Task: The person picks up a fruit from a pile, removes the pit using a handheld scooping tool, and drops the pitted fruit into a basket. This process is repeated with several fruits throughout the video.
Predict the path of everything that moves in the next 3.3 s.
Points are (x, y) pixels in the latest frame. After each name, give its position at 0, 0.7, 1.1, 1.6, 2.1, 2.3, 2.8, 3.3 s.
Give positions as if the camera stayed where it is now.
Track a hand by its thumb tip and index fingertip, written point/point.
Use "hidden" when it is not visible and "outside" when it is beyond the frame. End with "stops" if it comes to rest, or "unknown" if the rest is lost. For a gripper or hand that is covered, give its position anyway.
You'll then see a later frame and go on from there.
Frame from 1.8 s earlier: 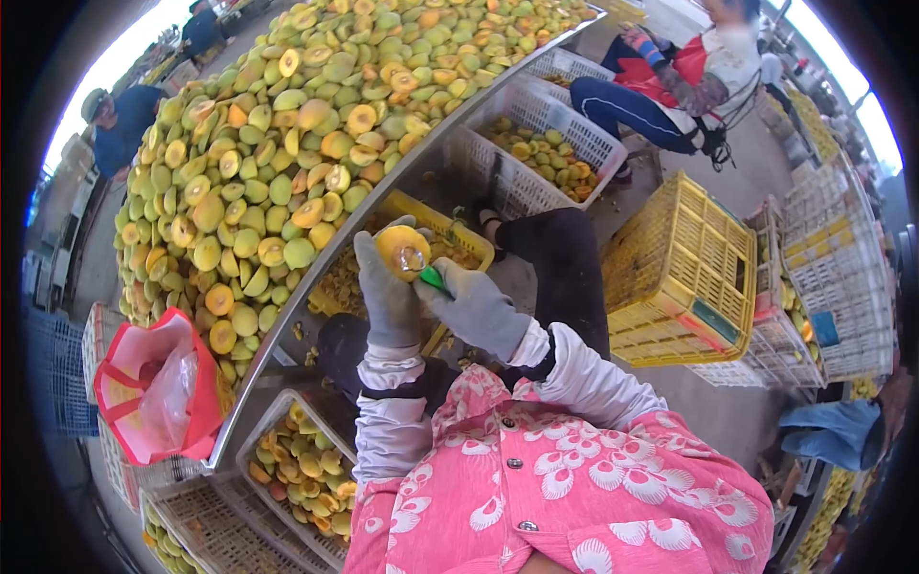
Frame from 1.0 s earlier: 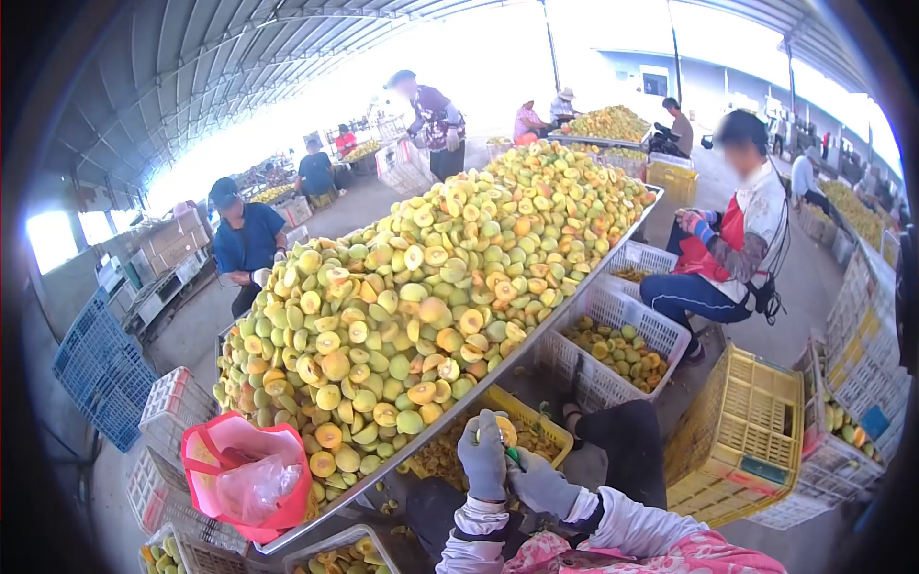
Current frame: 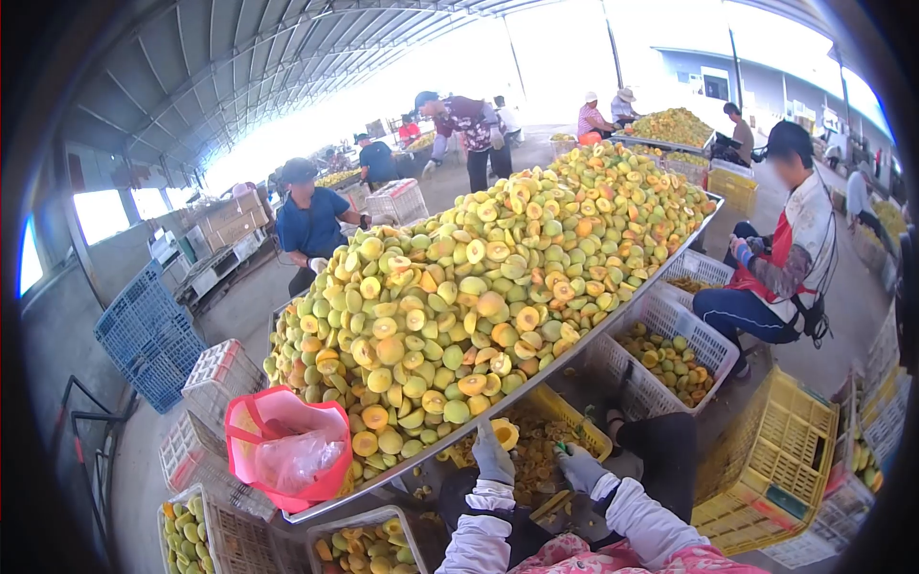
green-handled pitting scoop: (563, 449) (554, 440) (591, 434) (601, 437) (589, 442) (583, 445) (577, 446) (571, 440)
yellow peach half: (503, 433) (497, 431) (542, 425) (567, 421) (571, 452) (535, 443) (537, 431) (543, 434)
left hand: (478, 418)/(502, 421) (471, 417)/(501, 417) (522, 409)/(546, 415) (556, 405)/(579, 412) (558, 439)/(577, 437) (549, 451)/(521, 423) (557, 436)/(539, 414) (536, 420)/(546, 417)
right hand: (552, 450)/(555, 457) (548, 445)/(551, 447) (584, 436)/(583, 441) (594, 439)/(597, 436) (578, 446)/(574, 448) (568, 449)/(572, 455) (568, 454)/(571, 458) (566, 449)/(576, 447)

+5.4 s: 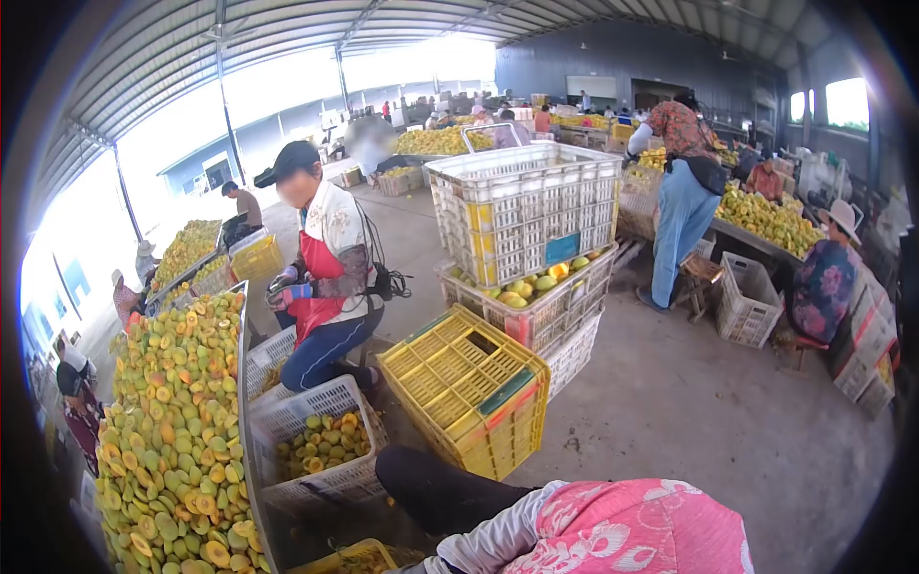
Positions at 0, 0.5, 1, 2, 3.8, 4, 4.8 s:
green-handled pitting scoop: hidden outside outside outside (335, 572) outside outside

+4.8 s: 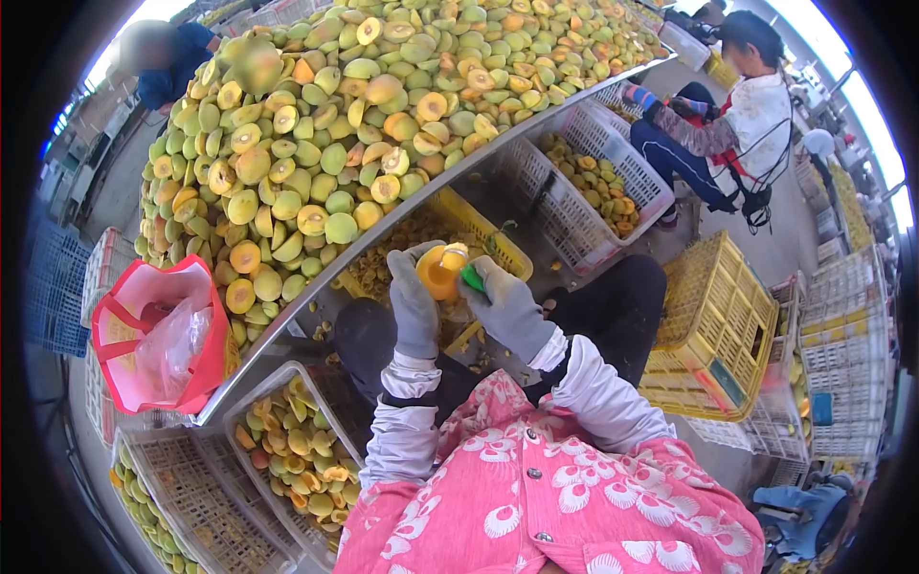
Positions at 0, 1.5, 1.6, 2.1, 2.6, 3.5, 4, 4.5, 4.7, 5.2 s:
green-handled pitting scoop: (470, 276) (487, 292) (476, 285) (455, 269) (463, 275) (478, 269) (473, 298) stops
yellow peach half: hidden hidden (210, 186) (439, 250) (465, 251) (363, 313) hidden hidden hidden hidden
yellow peach half: hidden hidden hidden hidden hidden hidden hidden hidden (484, 288) (432, 259)
left hand: (391, 253)/(435, 242) (225, 173)/(207, 176) (233, 183)/(215, 184) (409, 233)/(442, 228) (442, 234)/(468, 227) (346, 302)/(360, 298) (244, 227)/(231, 211) unknown
right hand: (462, 285)/(474, 274) (479, 300)/(486, 297) (469, 293)/(474, 287) (448, 281)/(452, 279) (464, 276)/(456, 293) (469, 273)/(478, 277) (464, 303)/(469, 302) unknown

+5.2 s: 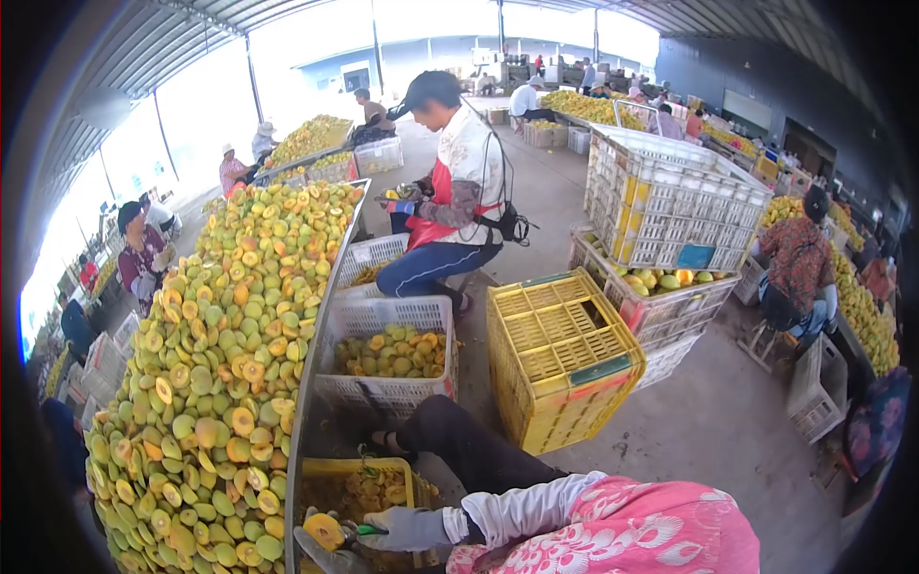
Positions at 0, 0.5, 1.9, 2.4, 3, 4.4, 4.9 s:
green-handled pitting scoop: (365, 530) (351, 510) (348, 524) (379, 515) (383, 510) (346, 534) (334, 528)
yellow peach half: (323, 531) (322, 509) (325, 541) outside hidden hidden hidden
yellow peach half: hidden hidden hidden hidden (171, 532) (313, 535) (311, 525)
left hand: (312, 533)/(307, 510) (300, 510)/(307, 493) (294, 540)/(313, 525) outside (183, 523)/(165, 531) (299, 537)/(302, 518) (290, 529)/(308, 512)
right hand: (366, 541)/(371, 535) (351, 520)/(362, 510) (347, 532)/(361, 534) (375, 520)/(383, 512) (382, 520)/(388, 512) (345, 546)/(349, 541) (333, 543)/(347, 552)

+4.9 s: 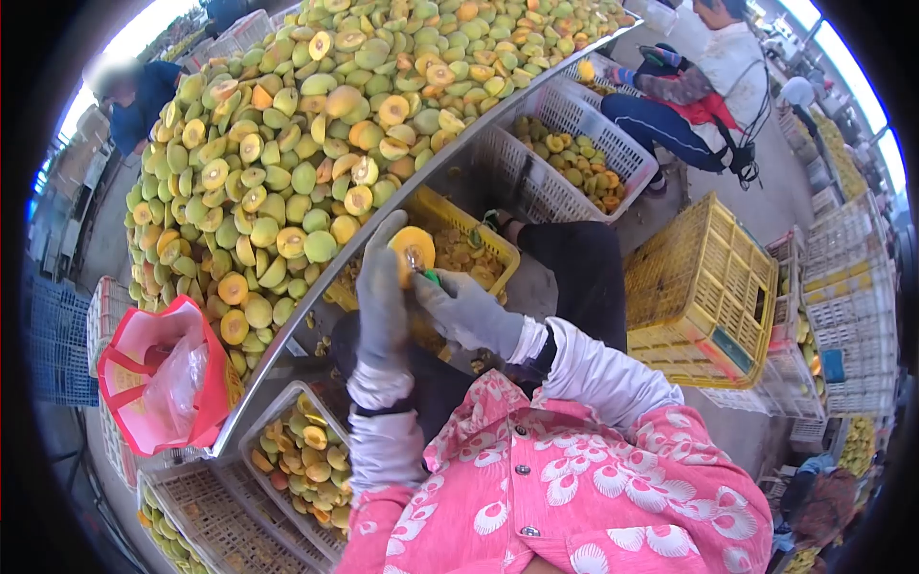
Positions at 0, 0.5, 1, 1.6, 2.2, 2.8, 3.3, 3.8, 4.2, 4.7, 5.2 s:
green-handled pitting scoop: (427, 273) (421, 282) (443, 279) (450, 265) (444, 257) (448, 287) (473, 289) (469, 251) (464, 265) (470, 283) (459, 257)
yellow peach half: (411, 253) (423, 269) (446, 268) (388, 256) (379, 261) (326, 411) hidden hidden hidden hidden hidden
yellow peach half: hidden hidden hidden hidden hidden hidden hidden hidden (438, 272) (425, 264) (413, 229)
left hand: (385, 242)/(415, 235) (390, 238)/(431, 242) (416, 238)/(456, 254) (366, 247)/(384, 241) (354, 257)/(375, 243) (320, 405)/(318, 405) (217, 146)/(201, 139) (429, 259)/(425, 244) (436, 253)/(409, 228) (402, 249)/(424, 229) (443, 231)/(418, 203)
right hand: (413, 288)/(414, 306) (425, 285)/(445, 332) (441, 284)/(457, 321) (438, 282)/(455, 292) (445, 272)/(455, 265) (444, 292)/(457, 288) (462, 294)/(471, 290) (457, 246)/(445, 271) (447, 270)/(436, 275) (462, 294)/(464, 284) (451, 267)/(466, 268)

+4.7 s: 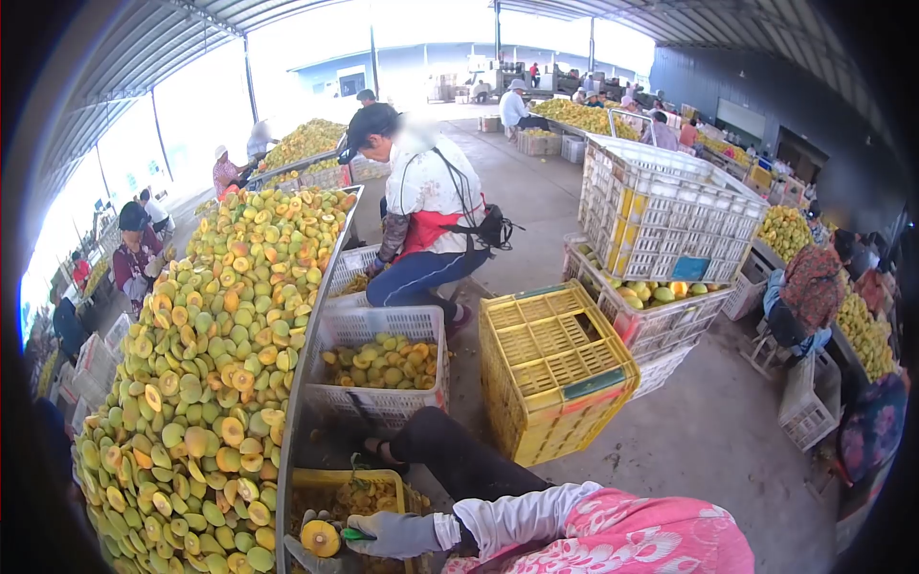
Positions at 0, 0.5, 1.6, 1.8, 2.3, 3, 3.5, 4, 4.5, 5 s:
green-handled pitting scoop: (352, 534) (332, 524) (331, 554) (320, 562) (322, 563) (331, 536) (345, 531) (371, 533) (390, 515) (385, 519)
yellow peach half: (320, 538) (293, 524) (317, 551) (305, 555) (313, 560) (316, 554) (341, 565) hidden hidden hidden
left hand: (297, 539)/(303, 516) (310, 514)/(283, 506) (270, 535)/(319, 530) (279, 562)/(287, 535) (284, 564)/(296, 539) (291, 557)/(306, 540) (322, 566)/(329, 562) outside (228, 537)/(204, 529) (184, 562)/(173, 557)
right hand: (350, 545)/(352, 536) (330, 534)/(343, 526) (333, 560)/(359, 566) (323, 567)/outside (327, 556)/(365, 573) (330, 546)/(341, 538) (352, 543)/(354, 532) (369, 541)/(374, 531) (388, 528)/(395, 518) (380, 527)/(385, 520)

